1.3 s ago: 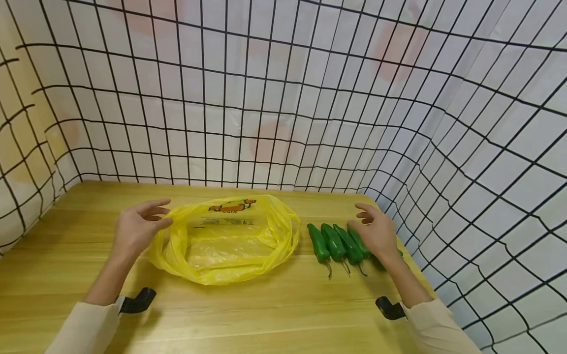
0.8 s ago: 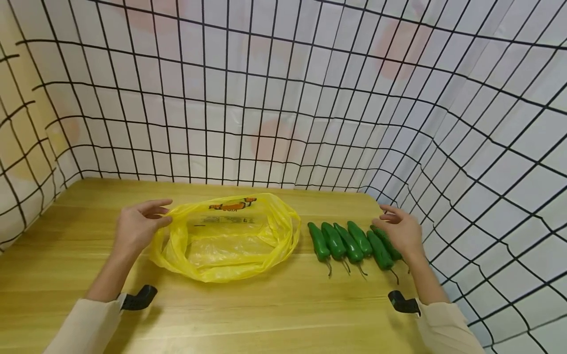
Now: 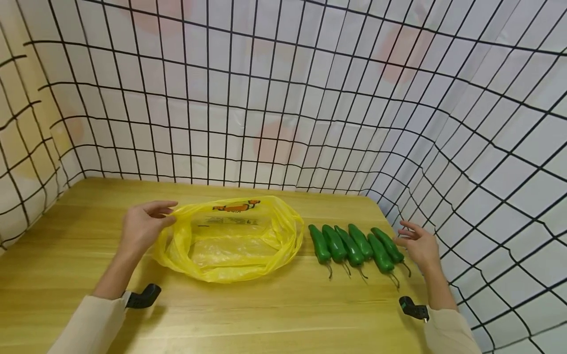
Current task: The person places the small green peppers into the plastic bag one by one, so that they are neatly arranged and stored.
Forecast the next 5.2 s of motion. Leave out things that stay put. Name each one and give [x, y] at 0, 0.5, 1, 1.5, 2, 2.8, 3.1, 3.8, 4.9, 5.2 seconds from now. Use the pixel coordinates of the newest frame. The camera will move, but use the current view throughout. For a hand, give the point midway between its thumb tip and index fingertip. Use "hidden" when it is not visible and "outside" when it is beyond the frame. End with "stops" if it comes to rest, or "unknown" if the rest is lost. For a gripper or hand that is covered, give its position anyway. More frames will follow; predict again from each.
small green pepper: [387, 244] [387, 244] [386, 242] [387, 241] [395, 236] [356, 216] [338, 212] [296, 211] [241, 223] [233, 225]
right hand: [399, 228] [396, 239] [395, 242] [395, 243] [402, 236] [365, 219] [347, 216] [305, 217] [248, 225] [240, 228]

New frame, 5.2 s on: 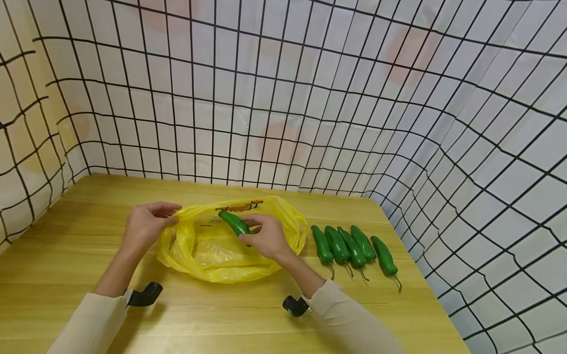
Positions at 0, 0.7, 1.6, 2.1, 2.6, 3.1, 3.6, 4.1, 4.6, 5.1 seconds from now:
small green pepper: [237, 224] [224, 229] [215, 232] [209, 240] stops
right hand: [243, 228] [230, 231] [218, 235] [213, 241] [212, 241] [210, 242] [216, 236] [250, 218] [307, 214] [352, 218]

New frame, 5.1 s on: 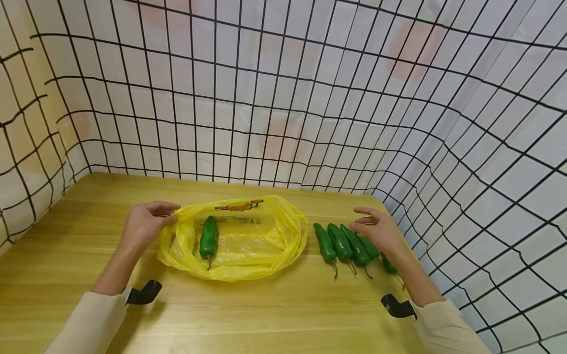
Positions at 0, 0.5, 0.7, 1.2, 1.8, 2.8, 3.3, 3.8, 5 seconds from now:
small green pepper: [387, 262] [387, 262] [387, 262] [387, 262] [388, 254] [387, 239] [369, 222] [348, 214] [293, 204]
right hand: [355, 216] [384, 225] [392, 232] [393, 246] [391, 251] [391, 238] [375, 222] [353, 215] [298, 206]

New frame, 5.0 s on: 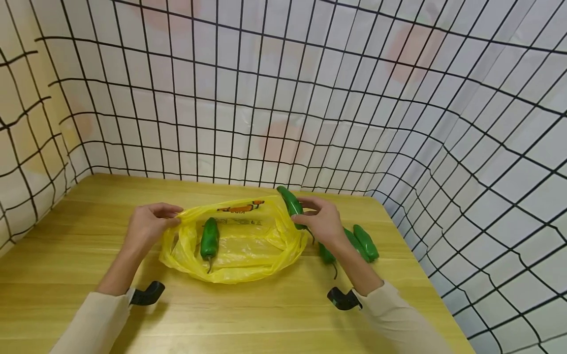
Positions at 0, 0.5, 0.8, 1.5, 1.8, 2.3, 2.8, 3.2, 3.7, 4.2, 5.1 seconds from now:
small green pepper: [293, 206] [263, 216] [251, 222] [239, 229] [235, 228] [230, 234] [228, 236] [226, 238] stops
right hand: [298, 207] [268, 217] [255, 223] [242, 229] [238, 228] [232, 232] [229, 235] [227, 238] [227, 243] [227, 242] [250, 228]

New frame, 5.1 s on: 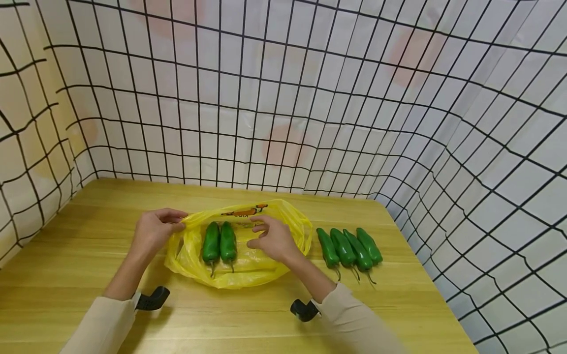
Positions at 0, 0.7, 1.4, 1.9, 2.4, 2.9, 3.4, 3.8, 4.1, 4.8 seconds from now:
small green pepper: [369, 246] [369, 246] [369, 246] [369, 246] [369, 246] [369, 246] [368, 246] [369, 246] [371, 247] [372, 234]
right hand: [253, 230] [304, 223] [348, 226] [367, 228] [375, 234] [376, 239] [375, 240] [376, 242] [377, 242] [377, 232]

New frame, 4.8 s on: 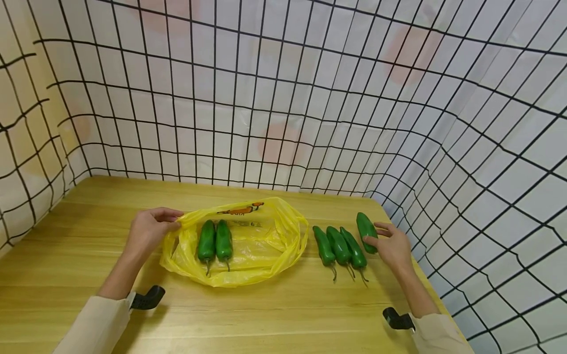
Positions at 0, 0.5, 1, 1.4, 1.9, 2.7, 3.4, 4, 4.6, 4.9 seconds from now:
small green pepper: [368, 232] [351, 224] [332, 223] [313, 220] [286, 223] [251, 232] [243, 235] [242, 240] stops
right hand: [372, 230] [356, 221] [337, 222] [319, 218] [290, 221] [254, 229] [246, 232] [245, 235] stops

